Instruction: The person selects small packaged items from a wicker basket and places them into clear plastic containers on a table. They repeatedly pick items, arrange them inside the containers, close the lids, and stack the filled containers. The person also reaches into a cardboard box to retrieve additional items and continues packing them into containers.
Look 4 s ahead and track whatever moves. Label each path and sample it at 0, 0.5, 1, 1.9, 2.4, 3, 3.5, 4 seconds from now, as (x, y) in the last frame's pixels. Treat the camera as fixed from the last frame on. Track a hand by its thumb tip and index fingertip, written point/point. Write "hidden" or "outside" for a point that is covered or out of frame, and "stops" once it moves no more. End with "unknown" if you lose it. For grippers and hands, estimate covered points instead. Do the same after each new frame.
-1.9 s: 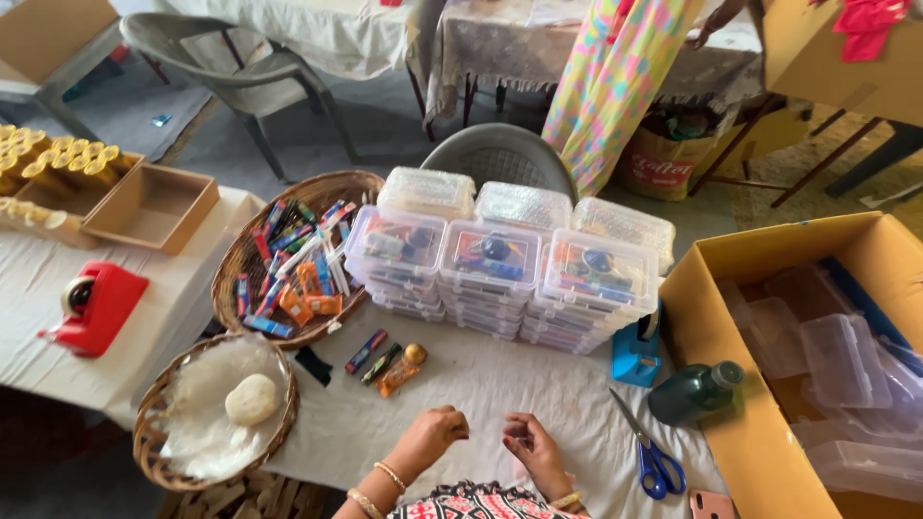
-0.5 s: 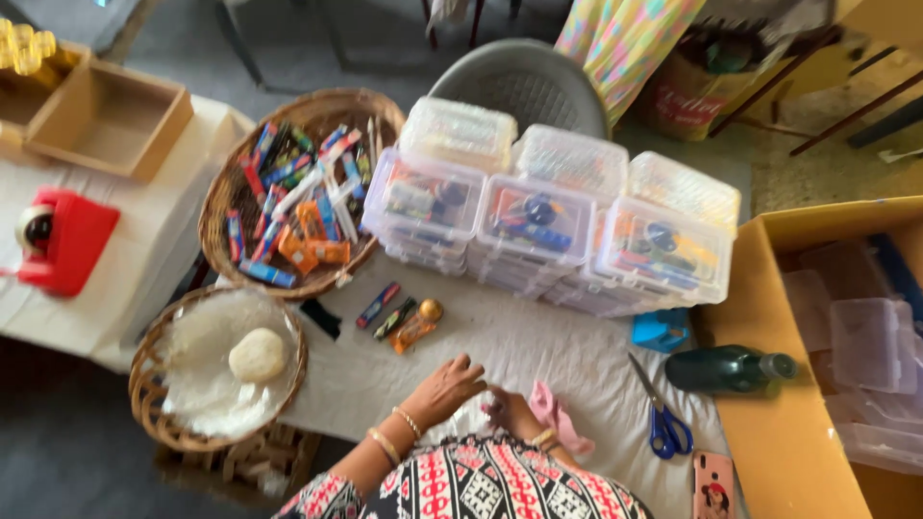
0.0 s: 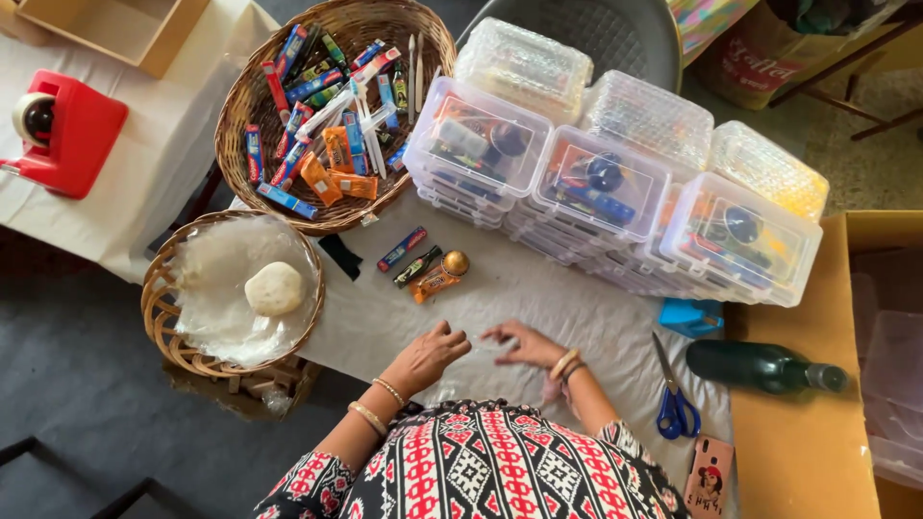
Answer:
blue and red toothpaste box: (402, 248) (402, 248) (402, 248) (520, 356) (535, 369) (528, 366) (501, 313) (481, 307)
pink cloth: (555, 392) hidden hidden (555, 415) (562, 412) (562, 413) (539, 343) (565, 378)
left hand: (447, 359)/(464, 352) (430, 347)/(436, 339) (440, 347)/(450, 346) (485, 356)/(492, 355) (499, 369)/(512, 371) (507, 368)/(523, 372) (471, 319)/(479, 307) (436, 357)/(450, 339)
right hand: (492, 359)/(482, 333) (465, 295)/(460, 275) (463, 281)/(452, 264) (531, 371)/(533, 352) (552, 379)/(545, 360) (542, 374)/(537, 358) (524, 334)/(526, 326) (502, 324)/(508, 311)

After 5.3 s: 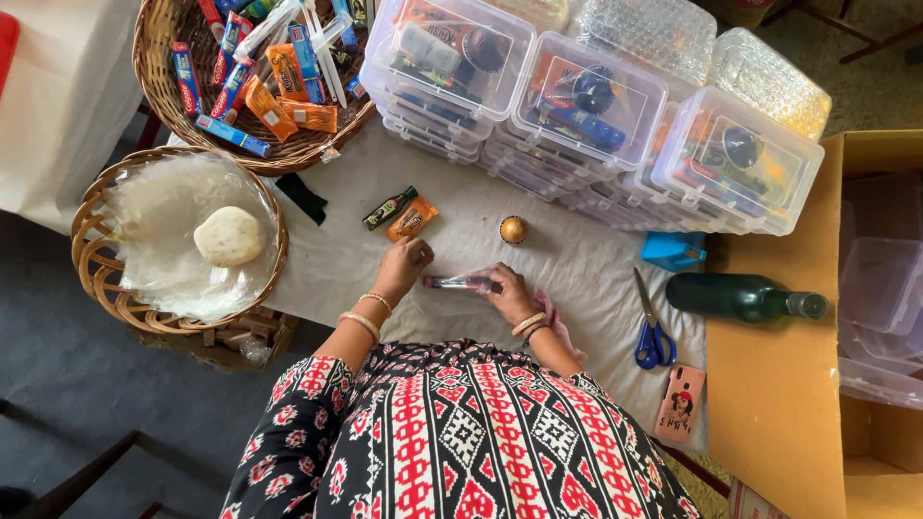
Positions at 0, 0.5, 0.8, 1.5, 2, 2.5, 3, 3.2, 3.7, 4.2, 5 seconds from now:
black and green packet: (389, 208) (389, 208) (389, 208) (394, 204) (495, 263) (501, 282) (465, 266) (455, 269) stops
orange packet: (411, 219) (411, 219) (411, 219) (411, 219) (411, 219) (411, 219) (411, 219) (411, 219) (427, 223) (415, 205) (530, 278)
left hand: (431, 261)/(430, 252) (433, 249)/(430, 246) (427, 245)/(427, 240) (389, 227)/(382, 208) (464, 275)/(475, 250) (420, 290)/(419, 251) (421, 287)/(418, 252) (422, 286)/(417, 251) (414, 241)/(407, 217) (401, 218)/(401, 212) (435, 289)/(434, 242)
right hand: (478, 292)/(474, 273) (473, 300)/(467, 283) (479, 309)/(463, 284) (473, 302)/(468, 282) (512, 264)/(510, 253) (516, 280)/(517, 273) (485, 276)/(487, 261) (482, 278)/(477, 261) (508, 272)/(506, 259) (536, 263)/(538, 254) (541, 276)/(547, 269)

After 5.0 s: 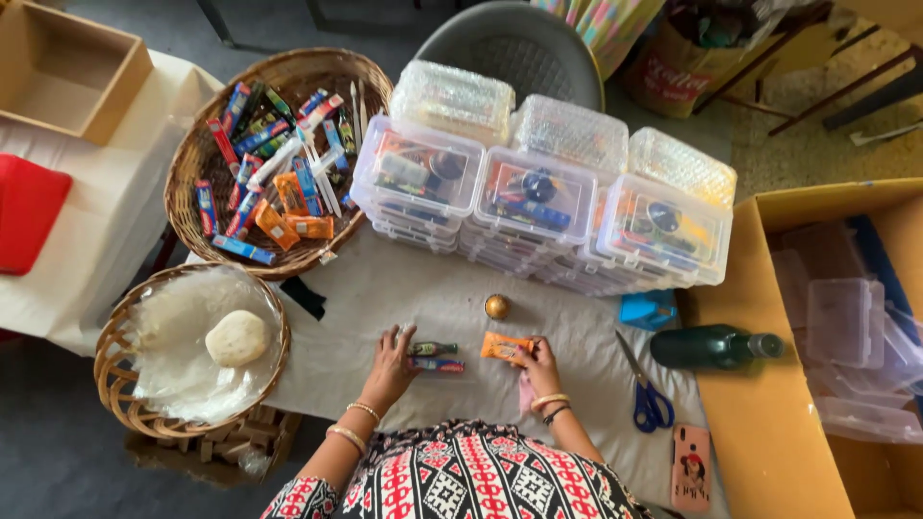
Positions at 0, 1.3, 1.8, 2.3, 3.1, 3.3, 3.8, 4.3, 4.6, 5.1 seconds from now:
orange packet: (506, 347) (440, 328) (434, 323) (434, 319) (427, 316) stops
small gold round jar: (496, 306) (496, 306) (496, 306) (498, 317) (451, 323) (451, 324) (451, 321) stops
small clear plastic bag: (437, 355) (438, 341) (435, 336) stops
pink cloth: (526, 386) (543, 398) stops
right hand: (518, 346)/(523, 339) (470, 336)/(462, 334) (469, 335)/(462, 320) (491, 335)/(499, 308) (476, 333)/(476, 325) (476, 331)/(462, 334) (456, 344)/(452, 330) (457, 344)/(453, 325) (459, 350)/(452, 329) (457, 337)/(464, 318)

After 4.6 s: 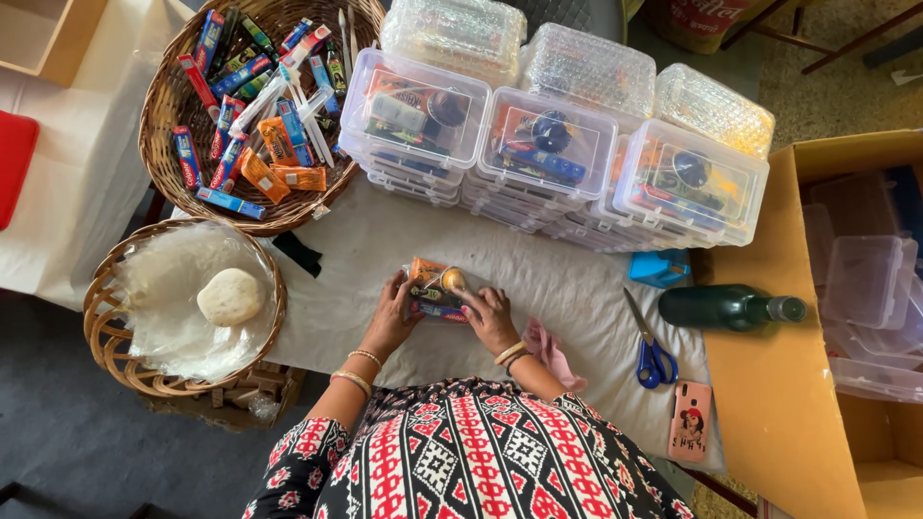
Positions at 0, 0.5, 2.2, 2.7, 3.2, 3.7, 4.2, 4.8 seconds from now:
pink cloth: (551, 355) (551, 355) (551, 355) (551, 355) (550, 349) (548, 340) (546, 327) (508, 345)
clear plastic lidded container: hidden hidden hidden (902, 352) (563, 351) (504, 339) (523, 330) (493, 337)
right hand: (465, 309)/(458, 287) (463, 296)/(471, 276) (838, 402)/(845, 356) (874, 377)/outside (608, 342)/(590, 327) (581, 345)/(582, 334) (486, 365)/(502, 317) (550, 315)/(519, 308)

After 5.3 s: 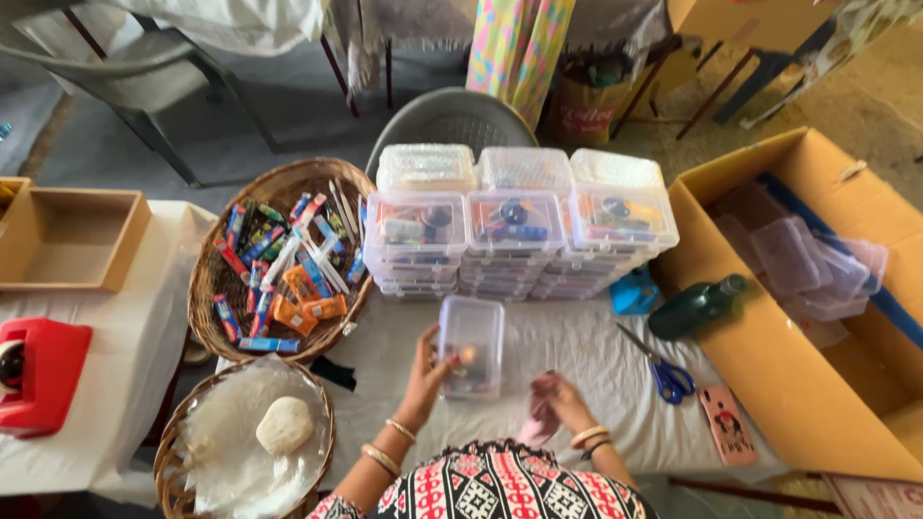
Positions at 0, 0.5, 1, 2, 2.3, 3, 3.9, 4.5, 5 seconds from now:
blue and red toothpaste box: (467, 386) (467, 386) (467, 386) (467, 386) (467, 386) (467, 386) (467, 386) (545, 353) (486, 379)
black and green packet: (457, 374) (457, 374) (457, 374) (457, 374) (457, 374) (457, 374) (457, 374) (541, 340) (470, 364)
orange packet: (454, 356) (454, 356) (454, 356) (454, 356) (454, 356) (454, 356) (454, 356) (535, 314) (462, 343)
small gold round jar: (467, 355) (467, 355) (467, 355) (467, 355) (467, 355) (467, 355) (467, 355) (543, 330) (484, 350)
small clear plastic bag: (457, 370) (457, 370) (457, 370) (457, 370) (457, 370) (457, 370) (457, 361) (543, 338) (475, 362)
pink cloth: (541, 418) (576, 399) (576, 399) (576, 399) (572, 411) (474, 382) (548, 330) stops
clear plastic lidded container: (470, 347) (466, 358) (480, 373) (451, 357) (463, 369) (455, 364) (400, 391) (432, 357) (445, 348)
left hand: (458, 359)/(442, 325) (446, 368)/(436, 335) (468, 385)/(457, 344) (419, 366)/(431, 361) (426, 376)/(438, 375) (419, 376)/(437, 380) (368, 394)/(369, 385) (398, 352)/(397, 344) (413, 352)/(395, 332)
right hand: (537, 389)/(538, 379) (499, 366)/(503, 341) (511, 361)/(476, 356) (540, 368)/(549, 346) (577, 385)/(575, 376) (469, 418)/(463, 406) (480, 341)/(490, 332) (566, 334)/(570, 333) (512, 344)/(513, 340)

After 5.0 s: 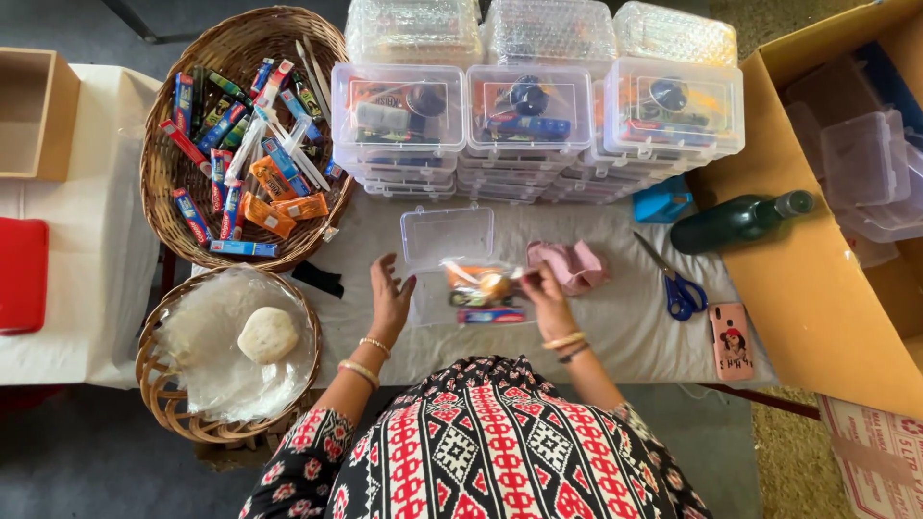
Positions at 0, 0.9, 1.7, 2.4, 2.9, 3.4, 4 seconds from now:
blue and red toothpaste box: (490, 316) (448, 313) (450, 314) (461, 311) (458, 315) stops
black and green packet: (475, 298) (447, 298) stops
orange packet: (469, 275) (437, 280) (436, 283) (449, 281) stops
small gold round jar: (492, 284) (456, 283) (459, 284) (472, 280) (469, 283) (470, 288) (476, 288)
small clear plastic bag: (483, 291) (445, 297) (444, 297) (456, 294) (451, 297) stops
clear plastic lidded container: (453, 274) (453, 274) (453, 274) (457, 294) stops
left hand: (416, 279)/(397, 256) (436, 312)/(429, 285) (431, 290)/(411, 262) (435, 326)/(438, 289) (417, 333)/(445, 311) (419, 333)/(445, 312) (426, 321)/(411, 295)
right hand: (524, 279)/(526, 275) (462, 312)/(455, 274) (473, 306)/(464, 279) (507, 292)/(510, 280) (481, 327)/(488, 298) (484, 329)/(486, 301) (487, 322)/(499, 294)

